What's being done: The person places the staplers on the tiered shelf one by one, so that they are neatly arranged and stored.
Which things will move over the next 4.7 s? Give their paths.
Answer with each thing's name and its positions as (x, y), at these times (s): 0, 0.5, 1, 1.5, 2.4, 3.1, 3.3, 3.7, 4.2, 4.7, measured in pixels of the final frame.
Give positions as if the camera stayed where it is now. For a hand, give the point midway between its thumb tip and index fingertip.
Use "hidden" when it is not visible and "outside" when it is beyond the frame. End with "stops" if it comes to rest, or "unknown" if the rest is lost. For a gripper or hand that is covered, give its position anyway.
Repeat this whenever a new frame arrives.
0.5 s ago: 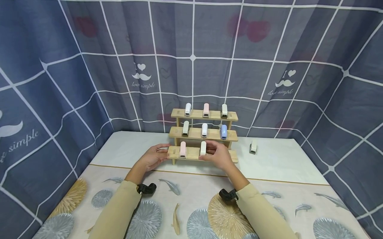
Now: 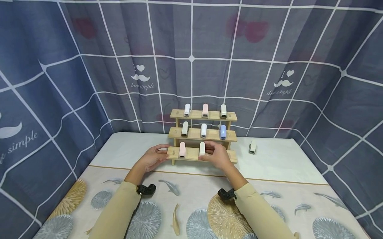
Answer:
right hand: (199, 151) (209, 153) (239, 151) (250, 146) (251, 145) (251, 146) (251, 146) (251, 146) (250, 150) (248, 153)

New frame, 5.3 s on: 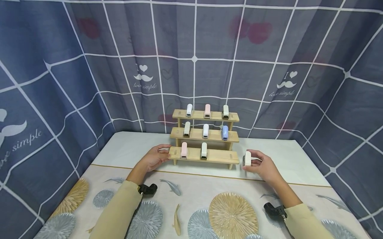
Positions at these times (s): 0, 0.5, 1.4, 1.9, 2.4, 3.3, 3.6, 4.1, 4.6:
cream white mini stapler: (248, 159) (242, 162) (230, 159) (226, 154) stops
right hand: (245, 161) (240, 164) (228, 161) (223, 156) stops

